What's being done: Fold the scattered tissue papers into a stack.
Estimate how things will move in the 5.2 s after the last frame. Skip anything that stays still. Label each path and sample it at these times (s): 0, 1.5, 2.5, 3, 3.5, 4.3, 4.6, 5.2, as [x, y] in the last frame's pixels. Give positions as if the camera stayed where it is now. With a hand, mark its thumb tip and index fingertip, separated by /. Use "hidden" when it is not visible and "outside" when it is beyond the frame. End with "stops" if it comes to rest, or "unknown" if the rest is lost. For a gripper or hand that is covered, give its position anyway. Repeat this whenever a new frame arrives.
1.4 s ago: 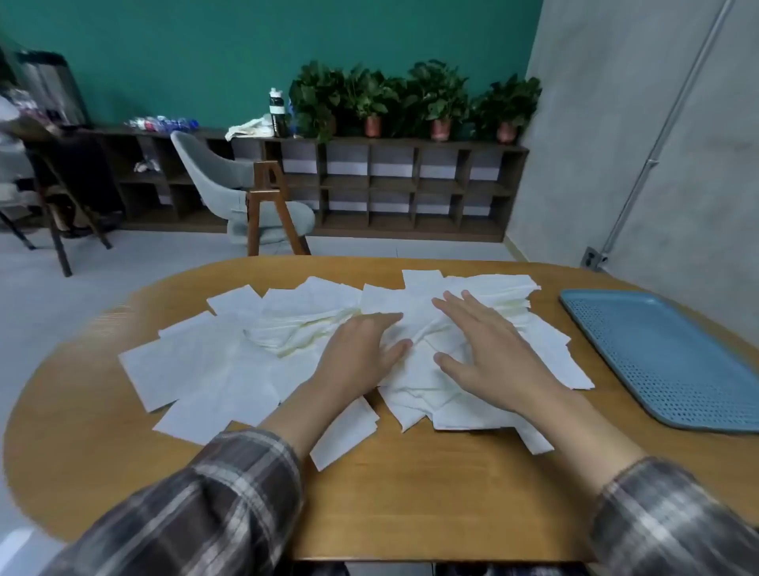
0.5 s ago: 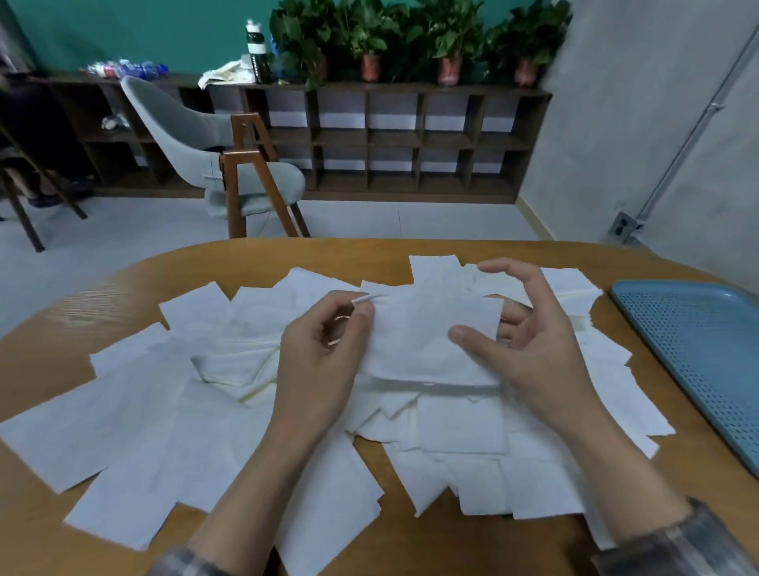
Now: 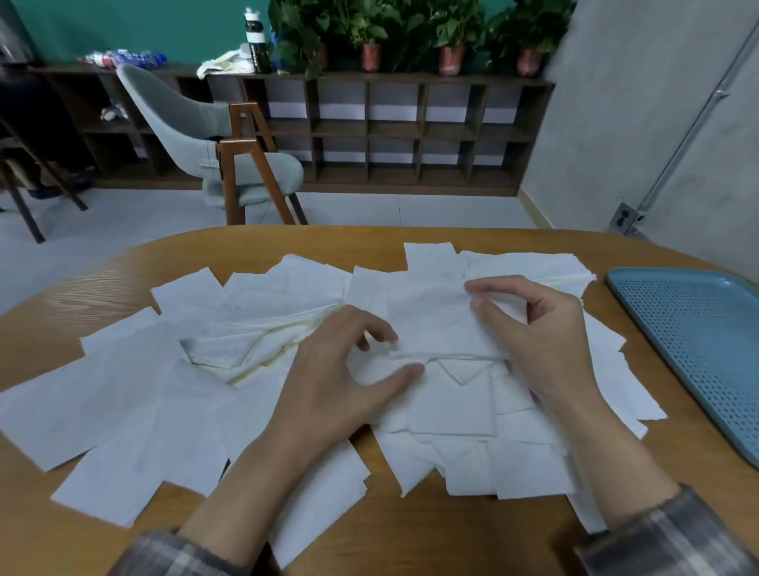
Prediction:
stack of white tissues: [445, 318] [409, 342] [443, 318] [447, 318] [440, 307] [462, 359] [430, 377] [420, 365]
white tissue: [451, 404] [398, 345] hidden hidden hidden hidden hidden hidden
white tissue: hidden [446, 413] [446, 413] [447, 392] [420, 359] [408, 355] [408, 395] [410, 373]
left hand: [416, 362]/[391, 340] [371, 319]/[369, 313] [443, 406]/[429, 366] [429, 384]/[430, 389] [392, 328]/[395, 344] [391, 337]/[380, 323] [405, 365]/[403, 346] [406, 345]/[398, 304]
right hand: [479, 301]/[471, 285] [415, 342]/[426, 285] [482, 322]/[469, 303] [485, 320]/[463, 301] [458, 334]/[441, 321] [459, 327]/[450, 324] [431, 358]/[421, 338] [437, 341]/[453, 276]

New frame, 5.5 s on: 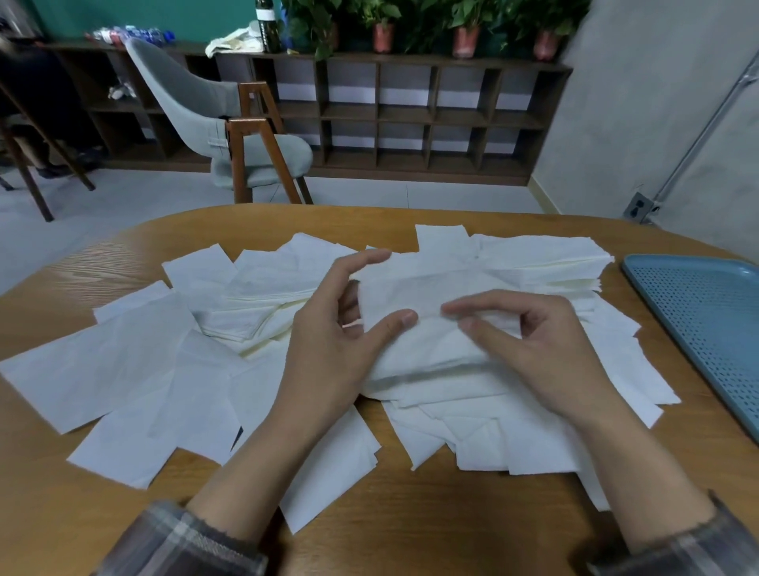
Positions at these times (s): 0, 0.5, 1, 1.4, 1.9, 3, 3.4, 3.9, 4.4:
stack of white tissues: [433, 323] [478, 287] [471, 287] [476, 281] [498, 311] [446, 327] [443, 316] [459, 295] [462, 294]
white tissue: hidden [480, 344] [485, 341] [465, 333] [459, 305] [447, 325] hidden hidden hidden
left hand: [410, 314]/[388, 259] [460, 362]/[462, 335] [450, 339]/[457, 333] [421, 303]/[424, 296] [432, 324]/[417, 279] [410, 306]/[400, 265] [417, 318]/[394, 259] [447, 377]/[449, 372] [426, 359]/[439, 363]
right hand: [465, 321]/[450, 308] [515, 284]/[501, 268] [516, 293]/[491, 276] [476, 317]/[466, 303] [492, 288]/[483, 290] [456, 317]/[485, 237] [474, 313]/[456, 299] [503, 301]/[477, 279] [506, 305]/[477, 279]

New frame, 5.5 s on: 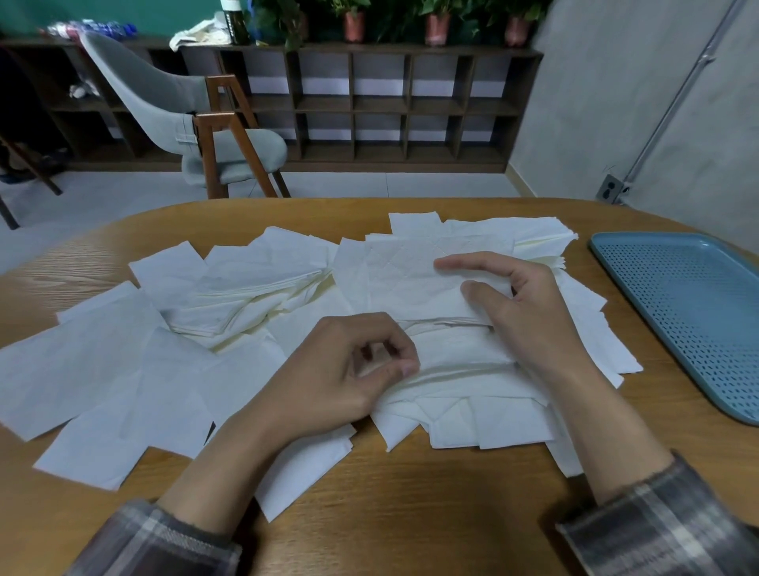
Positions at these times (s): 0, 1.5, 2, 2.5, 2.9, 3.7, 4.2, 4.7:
stack of white tissues: [429, 280] [410, 303] [437, 276] [428, 282] [418, 266] [409, 315] [423, 281] [425, 284]
white tissue: [453, 354] [402, 303] hidden hidden hidden hidden hidden hidden
white tissue: hidden [445, 377] [445, 377] [457, 354] [428, 326] [406, 322] hidden hidden
white tissue: hidden hidden hidden hidden hidden hidden [456, 382] [454, 350]
left hand: [408, 363]/[412, 368] [380, 297]/[354, 253] [432, 384]/[433, 374] [418, 370]/[420, 367] [378, 310]/[376, 318] [386, 296]/[370, 260] [421, 347]/[412, 325] [420, 363]/[416, 359]
right hand: [473, 285]/[440, 263] [427, 304]/[419, 272] [466, 279]/[450, 257] [466, 287]/[439, 265] [473, 255]/[429, 294] [423, 299]/[441, 220] [461, 285]/[441, 262] [463, 283]/[440, 262]

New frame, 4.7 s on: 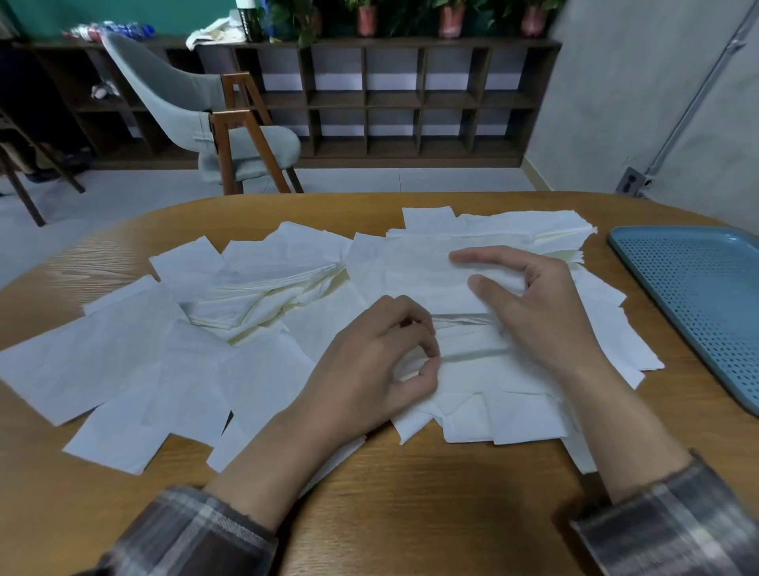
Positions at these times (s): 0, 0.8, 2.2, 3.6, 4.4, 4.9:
stack of white tissues: [439, 278] [426, 282] [421, 295] [427, 305] [423, 306] [428, 294]
white tissue: [468, 344] [420, 332] [421, 295] hidden hidden hidden
left hand: [433, 357]/[430, 353] [388, 292]/[389, 287] [399, 305]/[371, 231] [352, 274]/[364, 248] [404, 305]/[382, 260] [409, 306]/[375, 237]
right hand: [477, 277]/[455, 256] [445, 287]/[442, 293] [441, 301]/[430, 266] [447, 307]/[429, 264] [440, 304]/[426, 267] [455, 295]/[440, 272]

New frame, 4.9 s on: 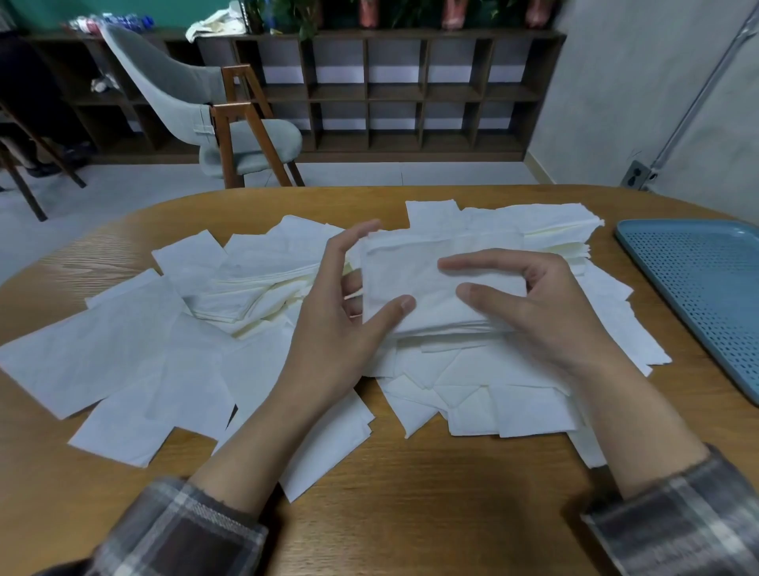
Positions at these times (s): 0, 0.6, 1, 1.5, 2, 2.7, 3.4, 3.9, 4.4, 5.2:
stack of white tissues: [434, 287] [445, 274] [445, 275] [432, 290] [427, 308] [433, 276] [434, 277] [436, 278] [435, 279] [434, 262]
white tissue: [492, 366] [507, 358] [483, 337] [432, 313] [424, 311] hidden hidden hidden hidden hidden
white tissue: hidden hidden hidden hidden hidden [464, 357] [476, 355] [476, 368] [475, 372] [421, 318]
left hand: [415, 299]/[380, 229] [469, 363]/[477, 347] [434, 327]/[438, 335] [397, 290]/[398, 280] [388, 278]/[384, 267] [455, 356]/[436, 315] [448, 360]/[446, 357] [469, 387]/[461, 371] [427, 377]/[439, 385] [370, 289]/[384, 295]
right hand: [462, 289]/[447, 265] [479, 275]/[458, 257] [487, 275]/[460, 253] [452, 278]/[442, 284] [446, 287]/[434, 263] [468, 284]/[448, 262] [466, 286]/[445, 268] [468, 287]/[445, 270] [467, 287]/[446, 269] [454, 265]/[449, 276]

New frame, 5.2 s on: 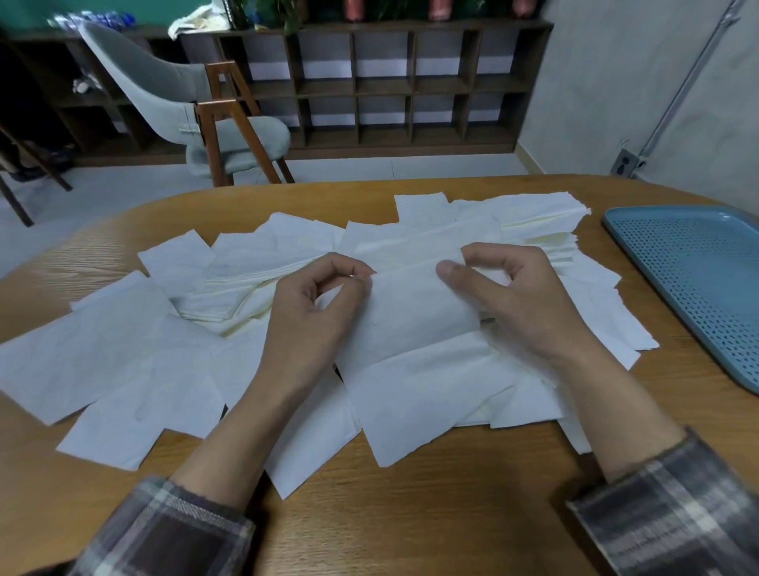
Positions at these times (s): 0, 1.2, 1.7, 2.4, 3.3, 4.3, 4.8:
stack of white tissues: [421, 255] [410, 296] [414, 310] [406, 302] [433, 266] [423, 270] [406, 319]
white tissue: [409, 311] [425, 367] [412, 301] [406, 297] hidden hidden hidden
white tissue: [425, 394] [425, 394] [425, 394] [425, 394] [425, 394] [409, 325] [406, 317]
left hand: [357, 284]/[372, 290] [401, 362]/[405, 365] [389, 283]/[382, 272] [391, 286]/[369, 247] [416, 311]/[373, 246] [388, 302]/[384, 288] [380, 285]/[370, 270]
right hand: [441, 257]/[437, 269] [446, 287]/[431, 300] [442, 272]/[433, 264] [414, 286]/[429, 207] [454, 273]/[436, 256] [428, 284]/[421, 282] [413, 306]/[411, 224]

